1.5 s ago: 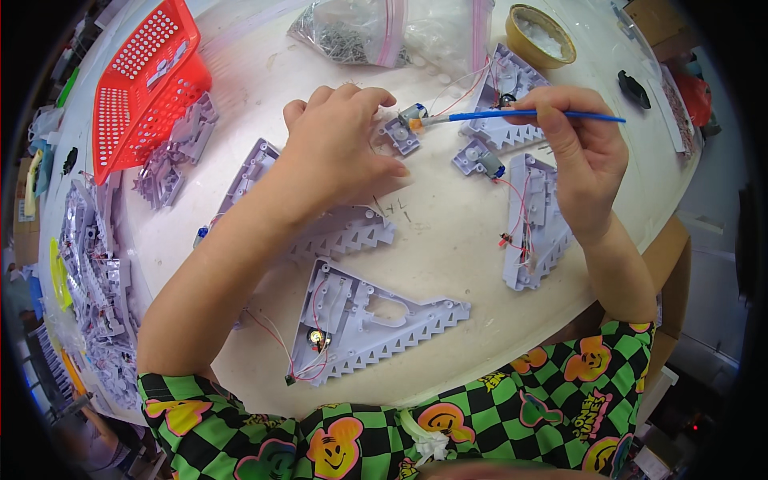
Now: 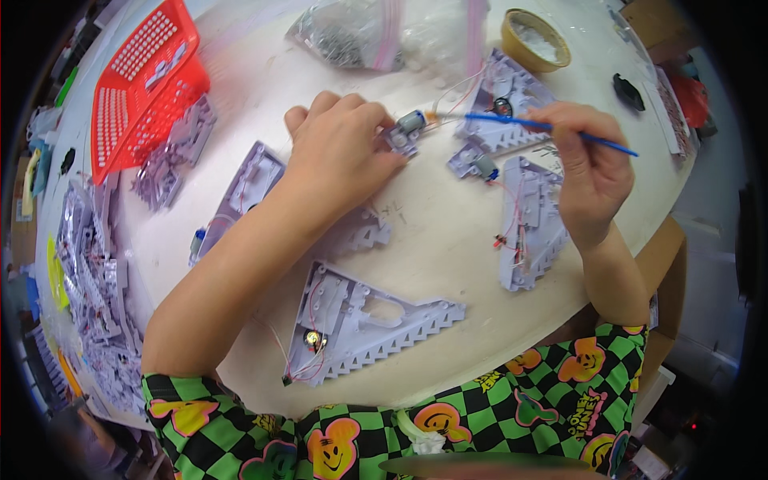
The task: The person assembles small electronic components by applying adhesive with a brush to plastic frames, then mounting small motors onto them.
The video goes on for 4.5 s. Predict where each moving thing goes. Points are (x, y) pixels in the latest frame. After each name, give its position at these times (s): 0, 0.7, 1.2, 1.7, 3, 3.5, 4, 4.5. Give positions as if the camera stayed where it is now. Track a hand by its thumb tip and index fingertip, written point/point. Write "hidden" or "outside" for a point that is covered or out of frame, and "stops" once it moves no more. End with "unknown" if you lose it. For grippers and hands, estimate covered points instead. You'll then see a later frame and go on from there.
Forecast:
blue-handled brush: (532, 125) (580, 54) (593, 53) (512, 137) (548, 138) (591, 133) (623, 134) (629, 132)
small motor in lavender gearbox: (404, 132) (399, 147) (398, 148) (403, 141) (399, 145) (420, 129) (441, 112) (441, 112)
small motor in lavender gearbox: (473, 163) (473, 163) (473, 163) (473, 163) (473, 163) (452, 179) (464, 171) (467, 172)
left hand: (390, 160)/(382, 132) (376, 179)/(371, 144) (375, 176)/(369, 144) (388, 165)/(376, 142) (381, 165)/(376, 135) (437, 194)/(420, 165) (455, 187)/(430, 159) (440, 188)/(462, 147)
right hand: (550, 129)/(546, 116) (586, 52)/(584, 49) (599, 54)/(598, 49) (541, 141)/(531, 126) (578, 144)/(573, 126) (626, 141)/(621, 123) (652, 146)/(643, 128) (660, 144)/(656, 129)

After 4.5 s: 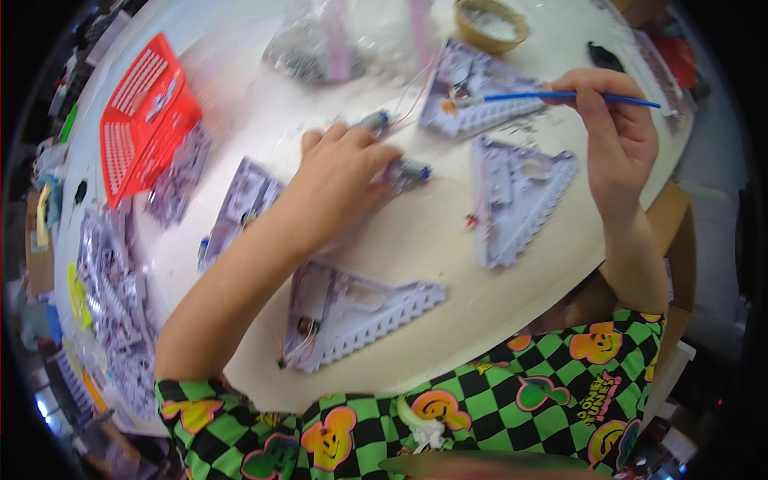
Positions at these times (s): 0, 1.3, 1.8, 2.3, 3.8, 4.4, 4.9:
blue-handled brush: (552, 95) (538, 14) (569, 22) (567, 41) (512, 156) (506, 158) (512, 157)
small motor in lavender gearbox: (406, 175) (413, 173) (414, 170) (415, 166) (414, 156) stops
left hand: (393, 195)/(407, 155) (390, 199)/(385, 167) (392, 197)/(383, 166) (394, 192)/(381, 168) (398, 184)/(384, 159) stops
right hand: (593, 96)/(583, 81) (541, 1)/outside (577, 10)/(572, 10) (609, 37)/(593, 24) (494, 158)/(486, 144) (488, 157)/(480, 147) (500, 156)/(484, 145)

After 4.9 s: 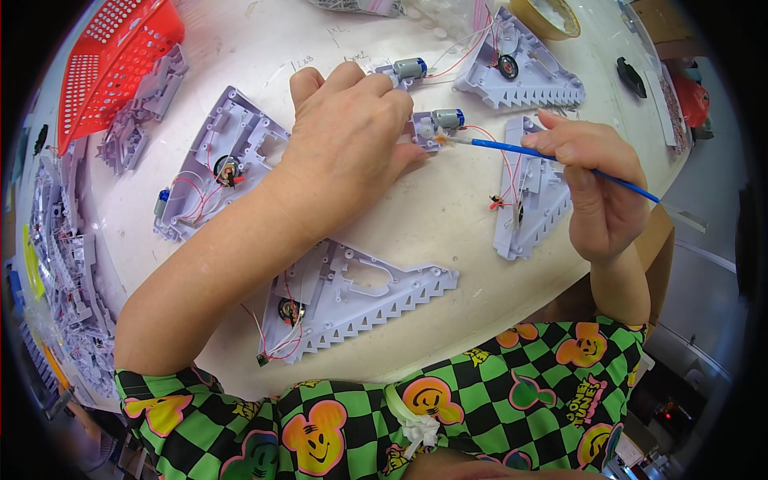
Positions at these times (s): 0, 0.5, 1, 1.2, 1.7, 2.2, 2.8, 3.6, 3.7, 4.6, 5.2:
blue-handled brush: (547, 156) (601, 121) (608, 39) (589, 36) (566, 26) outside stops
small motor in lavender gearbox: (436, 126) (438, 121) (430, 100) stops
left hand: (408, 153)/(396, 122) (410, 146)/(399, 115) (406, 239)/(460, 177) (397, 434)/outside (390, 407)/(449, 477) (350, 366)/(414, 390) (237, 271)/(257, 259) (145, 138)/(146, 109) (132, 133)/(132, 102) (167, 22)/outside (170, 60)/(185, 22)
right hand: (566, 160)/(559, 146) (638, 134)/(629, 114) (633, 43)/(627, 34) (614, 42)/(606, 34) (575, 49)/(572, 30) (565, 51)/(566, 17) (590, 95)/(578, 59) (562, 122)/(558, 118) (563, 134)/(560, 131) (488, 200)/(489, 203) (469, 210)/(471, 217)

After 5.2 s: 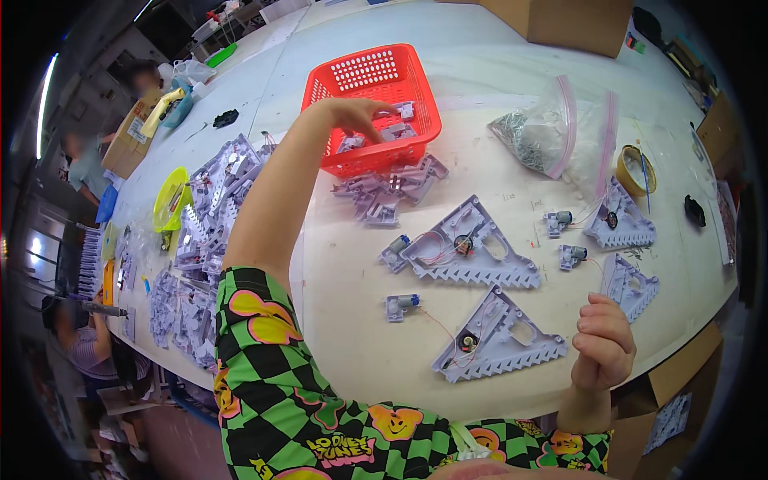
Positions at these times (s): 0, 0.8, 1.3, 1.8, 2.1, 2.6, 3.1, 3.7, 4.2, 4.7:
triangular lavender frame with speaker and wires: (469, 250) (469, 250) (469, 250) (469, 250) (469, 250) (469, 250) (469, 250) (475, 223) (502, 236) (483, 287)
small lavender gearbox cover: hidden hidden (362, 95) (332, 264) (321, 289) (320, 289) (335, 298) (348, 284) (372, 269) (393, 251)
small lavender gearbox covers: hidden hidden (366, 98) (335, 270) (327, 291) (312, 297) stops
left hand: (387, 147)/(397, 116) (394, 154)/(400, 130) (369, 115)/(369, 94) (329, 283)/(336, 245) (307, 305)/(319, 261) (323, 303)/(324, 274) (337, 312)/(336, 269) (336, 293)/(340, 259) (359, 274)/(363, 242) (376, 253)/(379, 213)
right hand: (574, 338)/(575, 341) (564, 329)/(564, 332) (567, 322)/(561, 326) (582, 296)/(568, 294) (576, 286)/(561, 285) (565, 339)/(546, 343) (547, 265)/(529, 251) (495, 208)/(496, 184) (522, 209)/(524, 182) (416, 245)/(405, 231)

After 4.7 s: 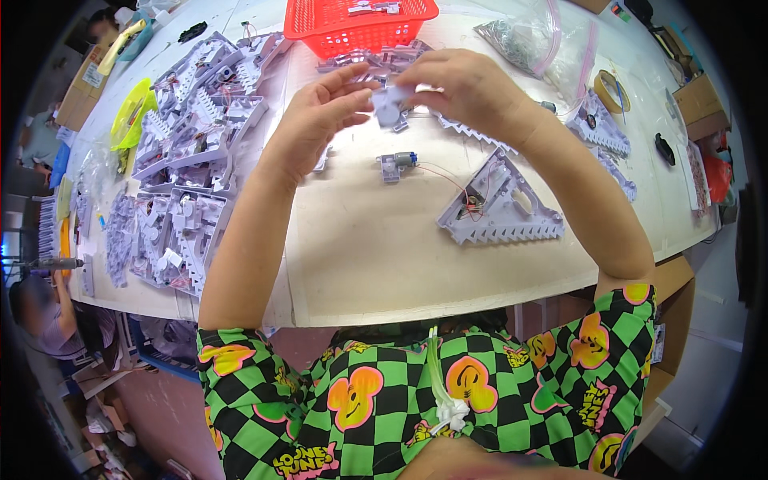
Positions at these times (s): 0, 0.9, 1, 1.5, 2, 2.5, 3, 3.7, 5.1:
small motor in lavender gearbox: (395, 112) (412, 111) (413, 118) (390, 133) stops
small lavender gearbox cover: (389, 103) (469, 69) (472, 69) (417, 117) (410, 126) (403, 132) (398, 129) stops
left hand: (373, 102)/(372, 75) (404, 129)/(400, 88) (402, 136)/(401, 91) (379, 153)/(379, 97) (383, 156)/(382, 100) (385, 154)/(386, 110) (396, 154)/(394, 104) (397, 153)/(395, 116) (399, 152)/(392, 120)
right hand: (415, 94)/(404, 80) (483, 77)/(481, 71) (484, 77)/(484, 71) (437, 116)/(434, 100) (432, 122)/(428, 107) (426, 128)/(419, 116) (418, 128)/(414, 116) (439, 123)/(439, 120) (434, 131)/(417, 124)

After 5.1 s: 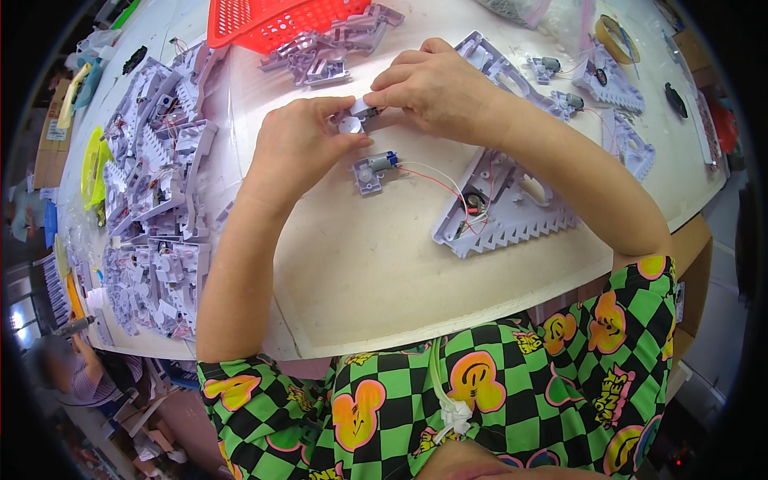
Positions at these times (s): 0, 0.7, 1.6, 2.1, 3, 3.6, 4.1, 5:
small motor in lavender gearbox: (356, 119) (358, 119) (355, 121) (358, 121) (406, 77) (462, 66) (434, 77) (434, 77)
small lavender gearbox cover: (356, 114) (358, 114) (351, 117) (354, 120) (407, 66) (466, 58) (433, 73) (433, 73)
left hand: (364, 141)/(349, 106) (364, 141)/(349, 105) (349, 132)/(345, 99) (354, 140)/(348, 101) (382, 85)/(380, 64) (420, 53)/(409, 50) (374, 57)/(366, 45) (251, 36)/(251, 22)
right hand: (399, 108)/(378, 104) (394, 108)/(394, 104) (393, 106)/(376, 105) (388, 107)/(373, 101) (412, 78)/(404, 66) (533, 37)/(523, 20) (514, 55)/(506, 37) (555, 89)/(549, 71)

